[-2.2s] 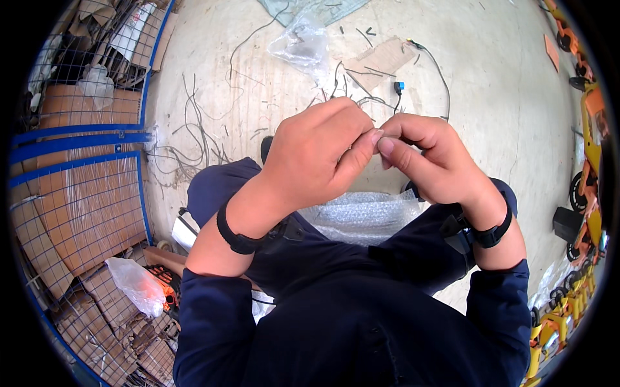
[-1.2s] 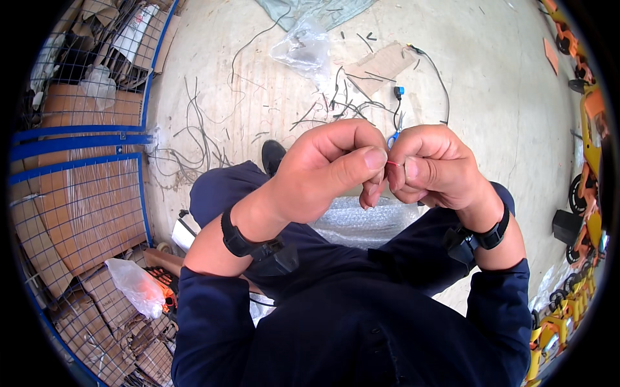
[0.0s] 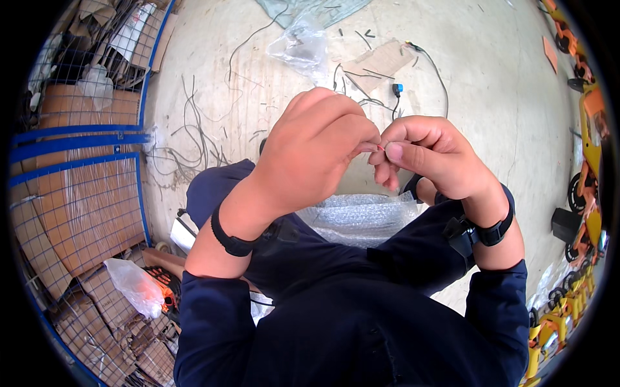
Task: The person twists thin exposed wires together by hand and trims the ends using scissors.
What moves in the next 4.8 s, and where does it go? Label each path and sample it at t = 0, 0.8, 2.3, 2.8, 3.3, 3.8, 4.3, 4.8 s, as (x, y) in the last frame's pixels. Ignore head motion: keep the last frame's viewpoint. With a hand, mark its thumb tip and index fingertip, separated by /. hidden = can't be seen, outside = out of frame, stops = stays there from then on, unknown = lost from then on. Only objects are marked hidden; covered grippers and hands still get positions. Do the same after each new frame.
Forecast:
thin red wire with exposed metal core: (382, 148) (377, 149) (367, 150) (369, 144) (370, 138) (368, 137) (364, 151) (363, 143)
left hand: (365, 141)/(370, 136) (362, 143)/(361, 134) (353, 139)/(353, 135) (348, 132)/(354, 129) (353, 133)/(353, 129) (353, 130)/(349, 127) (353, 136)/(348, 138) (348, 127)/(346, 129)
right hand: (392, 150)/(379, 161) (390, 157)/(376, 164) (376, 161)/(359, 158) (380, 156)/(362, 164) (381, 144)/(372, 135) (379, 144)/(376, 133) (375, 166)/(366, 158) (372, 152)/(361, 151)

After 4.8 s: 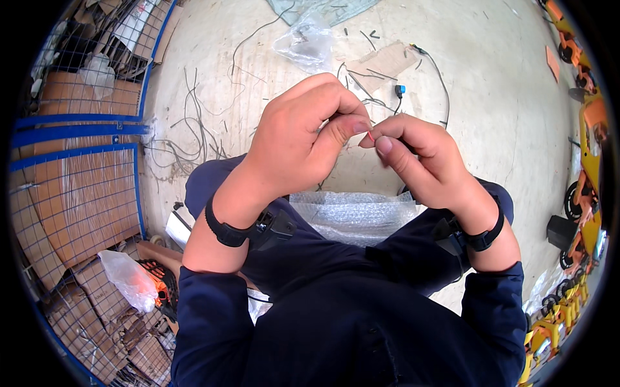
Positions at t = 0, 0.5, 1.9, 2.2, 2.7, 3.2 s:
thin red wire with exposed metal core: (372, 137) (375, 140) (386, 120) (382, 135) (386, 162) (393, 177)
left hand: (358, 120)/(356, 122) (364, 123)/(361, 123) (375, 132)/(372, 115) (374, 143)/(368, 136) (376, 162)/(363, 181) (371, 169)/(368, 194)
right hand: (381, 147)/(370, 146) (386, 153)/(378, 147) (396, 128)/(383, 128) (395, 140)/(387, 135) (394, 165)/(381, 180) (411, 166)/(396, 198)

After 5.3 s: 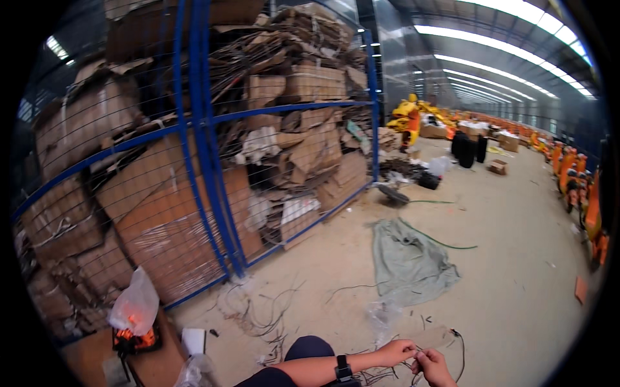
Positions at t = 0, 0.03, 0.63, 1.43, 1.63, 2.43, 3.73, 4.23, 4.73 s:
left hand: (412, 352)/(410, 353) (411, 352)/(409, 352) (406, 354)/(404, 354) (415, 356)/(412, 351) (415, 356)/(411, 353) (412, 354)/(404, 366) (414, 349)/(418, 345) (408, 355)/(407, 358) (409, 351)/(408, 356)
right hand: (417, 354)/(413, 358) (417, 353)/(412, 357) (417, 358)/(413, 362) (424, 352)/(422, 351) (418, 356)/(418, 354) (424, 357)/(418, 365) (433, 344)/(426, 351) (420, 353)/(419, 348) (418, 360)/(415, 360)

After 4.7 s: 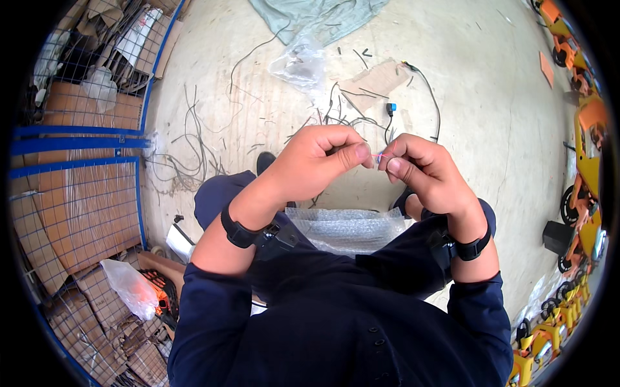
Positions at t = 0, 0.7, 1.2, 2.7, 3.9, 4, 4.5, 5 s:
thin red wire with exposed metal core: (382, 156) (377, 157) (379, 166) (393, 155) (382, 171) (383, 175) (389, 185) (394, 170)
left hand: (364, 153)/(366, 160) (374, 155)/(361, 159) (367, 151)/(368, 177) (371, 165)/(366, 161) (375, 169)/(367, 192) (373, 169)/(367, 200) (366, 162)/(345, 208) (350, 147)/(331, 202)
right hand: (390, 166)/(384, 168) (375, 165)/(371, 169) (393, 167)/(380, 181) (397, 146)/(390, 146) (385, 175)/(380, 193) (389, 176)/(384, 198) (411, 173)/(401, 202) (429, 160)/(419, 187)

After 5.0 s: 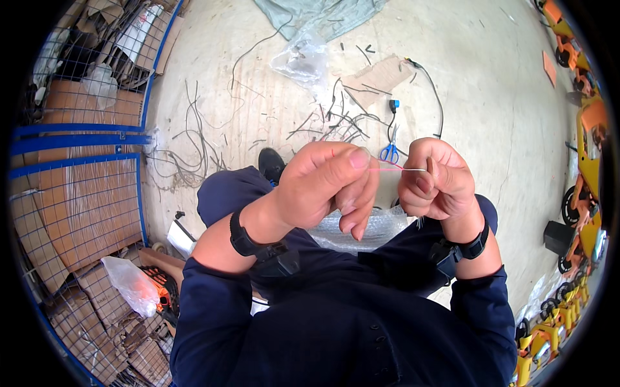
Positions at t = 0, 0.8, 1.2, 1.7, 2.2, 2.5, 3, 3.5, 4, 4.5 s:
thin red wire with exposed metal core: (401, 168) (405, 160) (391, 164) (377, 159) (392, 161) (418, 146) (381, 148) (375, 153) (375, 147) (393, 154)
left hand: (357, 144)/(336, 201) (357, 138)/(362, 119) (371, 145)/(351, 147) (371, 150)/(358, 159) (351, 134)/(355, 167) (357, 146)/(358, 153) (373, 156)/(379, 144) (359, 153)/(362, 152) (358, 151)/(358, 152) (378, 156)/(370, 147)
right hand: (436, 159)/(425, 186) (434, 157)/(423, 180) (406, 162)/(397, 178) (378, 169)/(377, 174) (411, 162)/(401, 177) (436, 153)/(421, 169) (388, 162)/(384, 160) (382, 160)/(378, 158) (386, 158)/(381, 160) (403, 156)/(394, 164)

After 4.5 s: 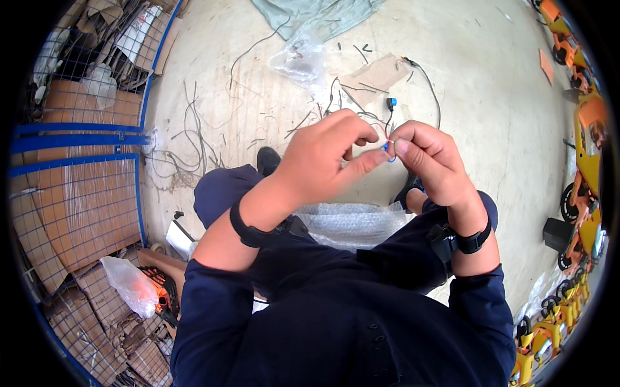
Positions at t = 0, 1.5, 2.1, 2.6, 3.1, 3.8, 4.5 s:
thin red wire with exposed metal core: (390, 145) (382, 153) (377, 169) (387, 144) (377, 156) (375, 141) (366, 146)
left hand: (376, 148)/(367, 139) (370, 156)/(357, 164) (366, 158)/(365, 191) (377, 148)/(377, 127) (366, 155)/(363, 151) (366, 146)/(362, 141) (357, 155)/(348, 157)
right hand: (400, 146)/(391, 155) (386, 160)/(381, 158) (394, 166)/(383, 176) (398, 143)/(389, 148) (384, 164)/(374, 163) (380, 149)/(376, 146) (373, 159)/(370, 154)

